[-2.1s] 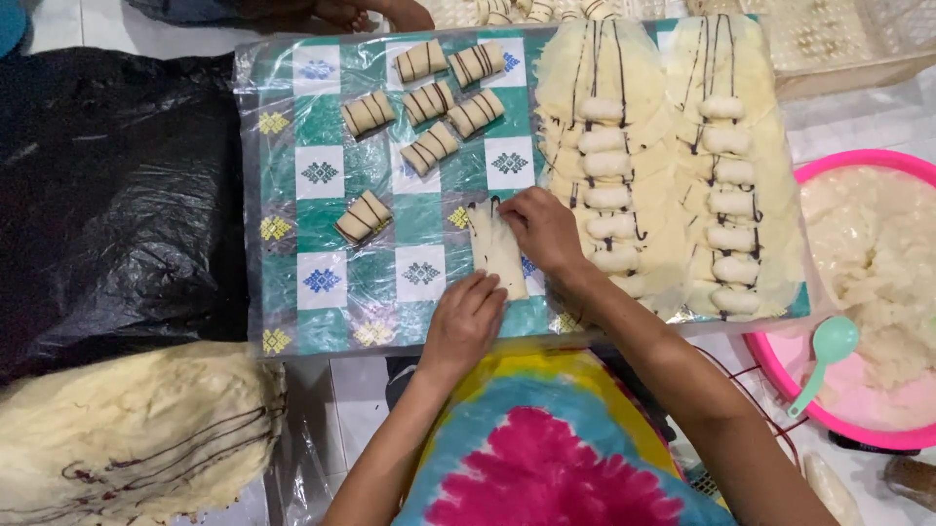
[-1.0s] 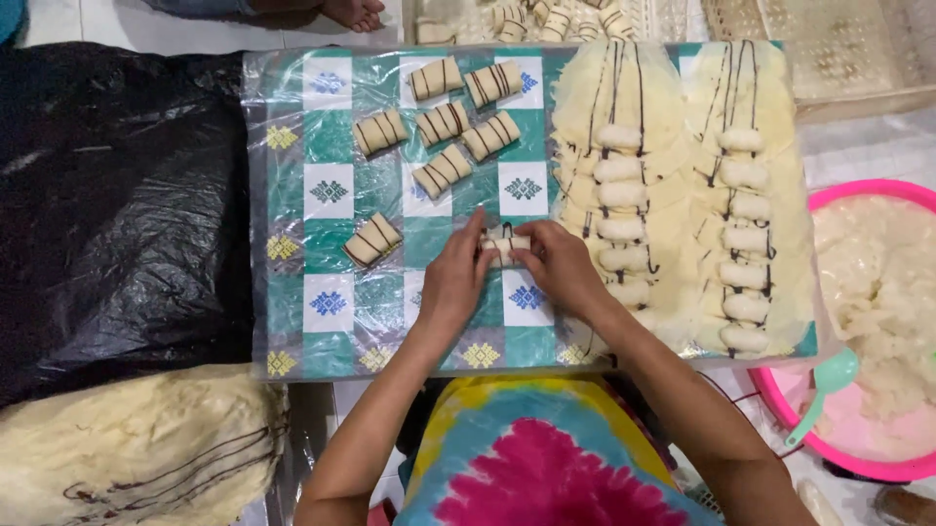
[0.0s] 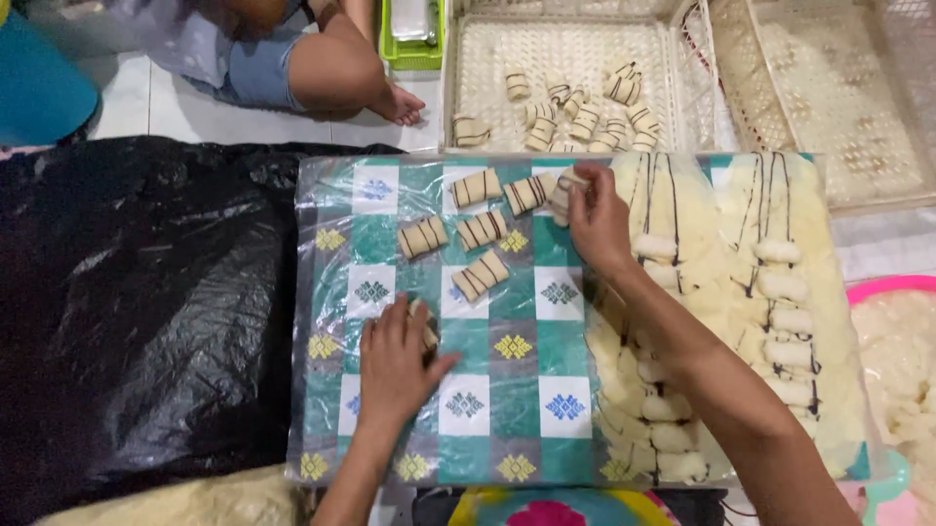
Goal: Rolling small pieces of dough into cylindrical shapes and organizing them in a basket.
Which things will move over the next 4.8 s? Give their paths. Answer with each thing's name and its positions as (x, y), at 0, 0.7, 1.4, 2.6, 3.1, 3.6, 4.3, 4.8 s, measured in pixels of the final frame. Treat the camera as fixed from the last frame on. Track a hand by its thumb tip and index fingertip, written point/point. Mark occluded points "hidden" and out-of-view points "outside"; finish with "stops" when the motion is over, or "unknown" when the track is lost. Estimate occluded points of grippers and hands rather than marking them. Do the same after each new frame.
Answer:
chocolate-striped dough roll: (420, 314) (358, 262) hidden hidden hidden hidden hidden hidden
chocolate-striped dough roll: (426, 339) (365, 291) hidden hidden hidden hidden hidden hidden
left hand: (464, 354)/(424, 303) (349, 266)/(349, 249) (438, 252)/(418, 235) (484, 146)/(463, 151) (453, 161)/(441, 162) (502, 118)/(481, 107) (557, 160)/(551, 141) (506, 120)/(502, 96)
right hand: (574, 185)/(578, 165) (467, 221)/(458, 180) (526, 116)/(544, 113) (572, 105)/(582, 141) (727, 209)/(703, 207) (616, 181)/(609, 173) (561, 185)/(569, 141) (563, 118)/(581, 87)

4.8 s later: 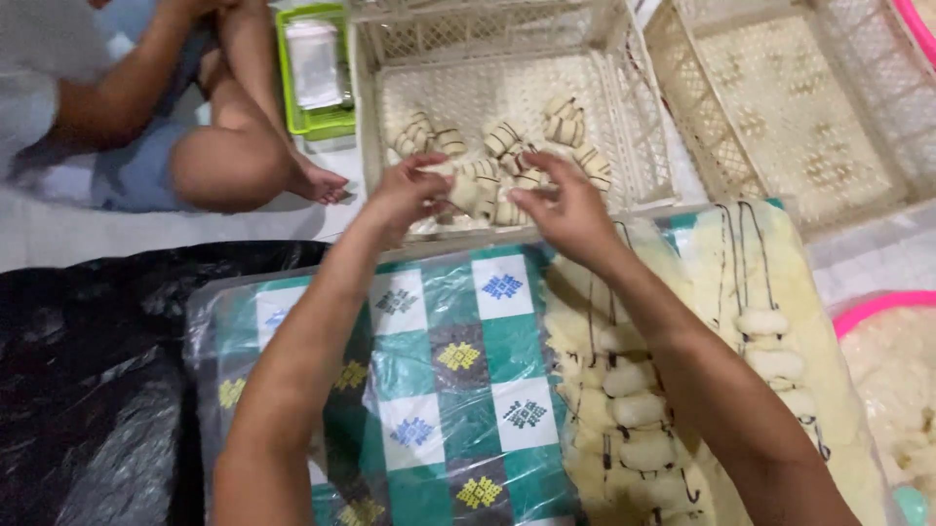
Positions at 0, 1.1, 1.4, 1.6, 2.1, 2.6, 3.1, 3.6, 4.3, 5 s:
striped dough wrapper with filling: (617, 339) (617, 339) (617, 339) (621, 330) (621, 330) (628, 307) (617, 295) (621, 297) (633, 284) (628, 277)
left hand: (451, 187)/(443, 158) (549, 468)/(523, 420) (583, 377)/(580, 357) (591, 348)/(583, 335) (594, 331)/(583, 331) (621, 328)/(622, 284) (553, 289)/(527, 308) (562, 294)/(549, 310) (598, 310)/(593, 294) (614, 312)/(616, 299)
right hand: (509, 197)/(525, 156) (928, 519)/(826, 515) (733, 405)/(737, 382) (641, 352)/(638, 341) (632, 339)/(637, 331) (628, 322)/(625, 290) (668, 304)/(682, 324) (666, 308)/(680, 325) (620, 323)/(620, 312) (632, 235)/(624, 227)

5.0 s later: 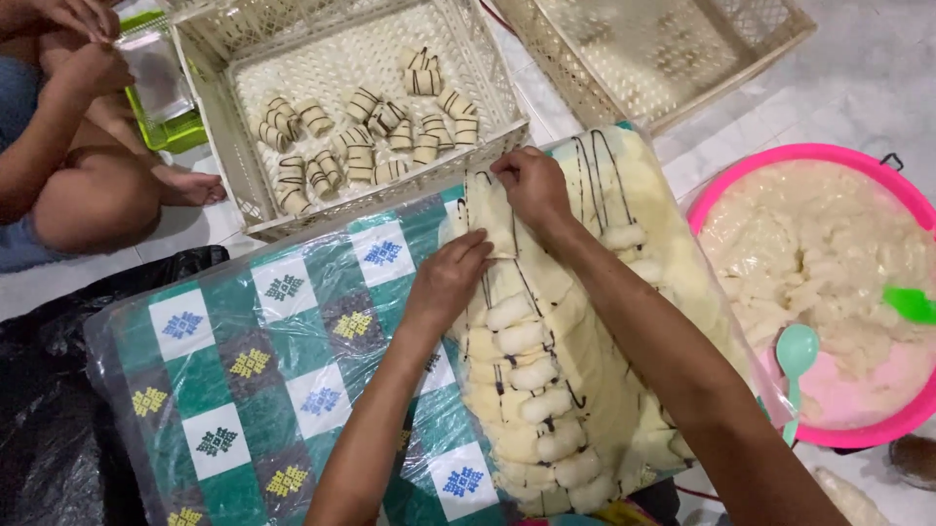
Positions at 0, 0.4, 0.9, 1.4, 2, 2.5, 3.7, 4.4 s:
striped dough wrapper with filling: (494, 222) (500, 224) (503, 193) (498, 153) (503, 240) hidden hidden hidden
striped dough wrapper with filling: (509, 313) (509, 313) (509, 313) (509, 313) (509, 313) (509, 313) (519, 302) (516, 273)
left hand: (492, 258)/(490, 246) (493, 249)/(492, 225) (497, 207)/(490, 162) (499, 173)/(496, 146) (475, 210)/(487, 184) (392, 162)/(306, 108) (521, 313)/(513, 265) (459, 277)/(454, 293)
right hand: (501, 179)/(492, 174) (501, 206)/(499, 178) (497, 211)/(502, 182) (542, 131)/(527, 126) (499, 212)/(504, 189) (573, 298)/(562, 283) (534, 301)/(522, 266) (556, 269)/(573, 276)

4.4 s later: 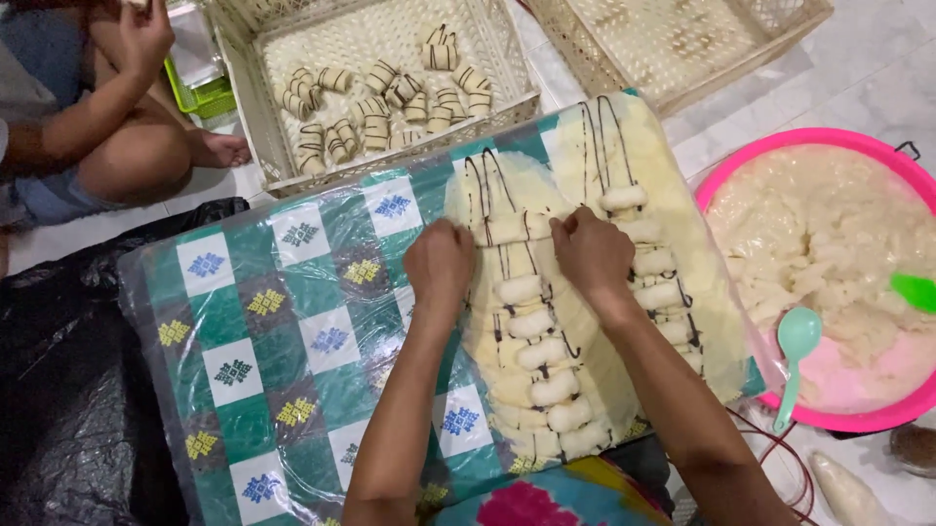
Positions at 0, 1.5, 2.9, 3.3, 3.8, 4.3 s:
striped dough wrapper with filling: (515, 229) (500, 216) (377, 220) stops
striped dough wrapper with filling: (519, 289) (519, 289) (519, 289) (513, 291) (517, 269) (510, 258)
left hand: (459, 228)/(454, 245) (499, 250)/(498, 224) (431, 239)/(429, 236) (501, 303)/(491, 306) (515, 290)/(508, 247) (464, 269)/(454, 291)
right hand: (552, 225)/(569, 235) (509, 190)/(502, 177) (555, 298)/(549, 289) (539, 296)/(551, 292) (529, 278)/(518, 251) (561, 255)/(582, 271)

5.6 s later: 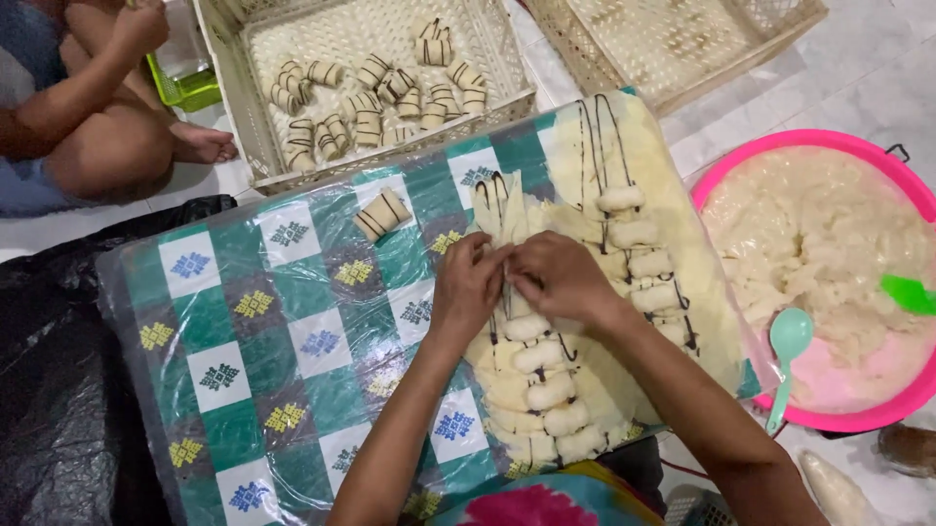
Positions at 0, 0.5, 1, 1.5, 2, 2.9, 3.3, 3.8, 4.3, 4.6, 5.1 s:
striped dough wrapper with filling: (506, 238) (508, 233) (511, 238) (505, 198) (481, 165) (434, 190) stops
striped dough wrapper with filling: (526, 326) (526, 326) (526, 326) (526, 326) (526, 326) (512, 301) (525, 307) (526, 294) (543, 303) (525, 296) (526, 275)
left hand: (498, 265)/(510, 246) (506, 259)/(503, 255) (507, 266)/(501, 244) (498, 218)/(481, 166) (472, 156)/(490, 129) (477, 293)/(479, 274) (522, 325)/(522, 276) (466, 292)/(453, 318) (538, 307)/(523, 302) (528, 324)/(517, 304) (514, 300)/(520, 291)
right hand: (513, 281)/(520, 273) (511, 185)/(507, 173) (514, 271)/(521, 229) (514, 233)/(513, 194) (568, 230)/(560, 223) (534, 279)/(540, 272) (532, 325)/(531, 285) (579, 295)/(590, 295) (563, 298)/(575, 293) (531, 304)/(531, 297) (549, 250)/(548, 255)

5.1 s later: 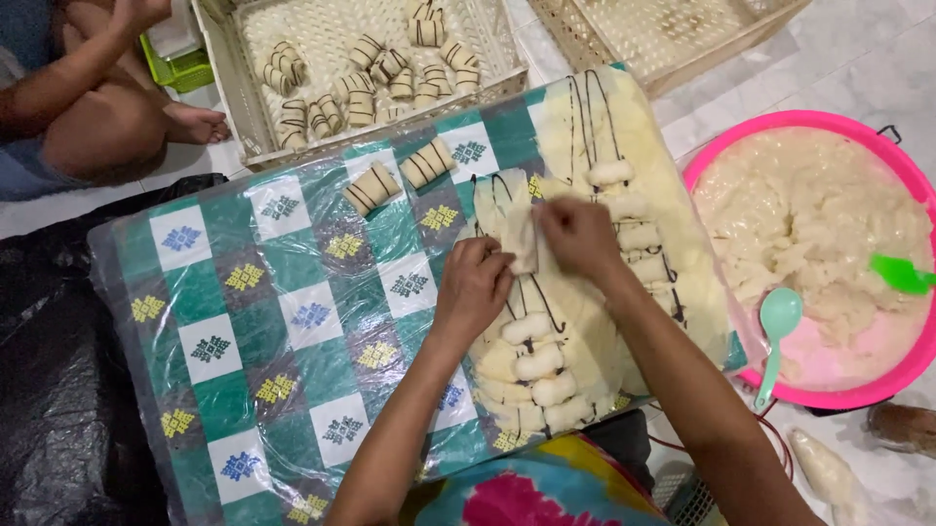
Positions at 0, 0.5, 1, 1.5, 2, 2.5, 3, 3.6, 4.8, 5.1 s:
striped dough wrapper with filling: (518, 243) (511, 225) (522, 238) (508, 209) (508, 220) (508, 207) (500, 179) (485, 95) (480, 158) (480, 158)
striped dough wrapper with filling: (526, 329) (526, 329) (526, 329) (526, 329) (526, 329) (526, 329) (526, 329) (526, 329) (517, 295) (525, 307)
left hand: (506, 268)/(512, 259) (514, 262)/(518, 253) (510, 256)/(507, 236) (501, 229)/(485, 176) (499, 240)/(478, 179) (503, 223)/(472, 166) (491, 183)/(492, 142) (476, 135)/(490, 98) (497, 286)/(492, 282) (528, 335)/(518, 289)
right hand: (540, 219)/(540, 225) (506, 177)/(504, 167) (529, 263)/(526, 227) (518, 238)/(516, 195) (519, 171)/(523, 171) (517, 232)/(524, 191) (501, 172)/(503, 156) (593, 256)/(584, 250) (542, 283)/(545, 274) (536, 331)/(530, 296)

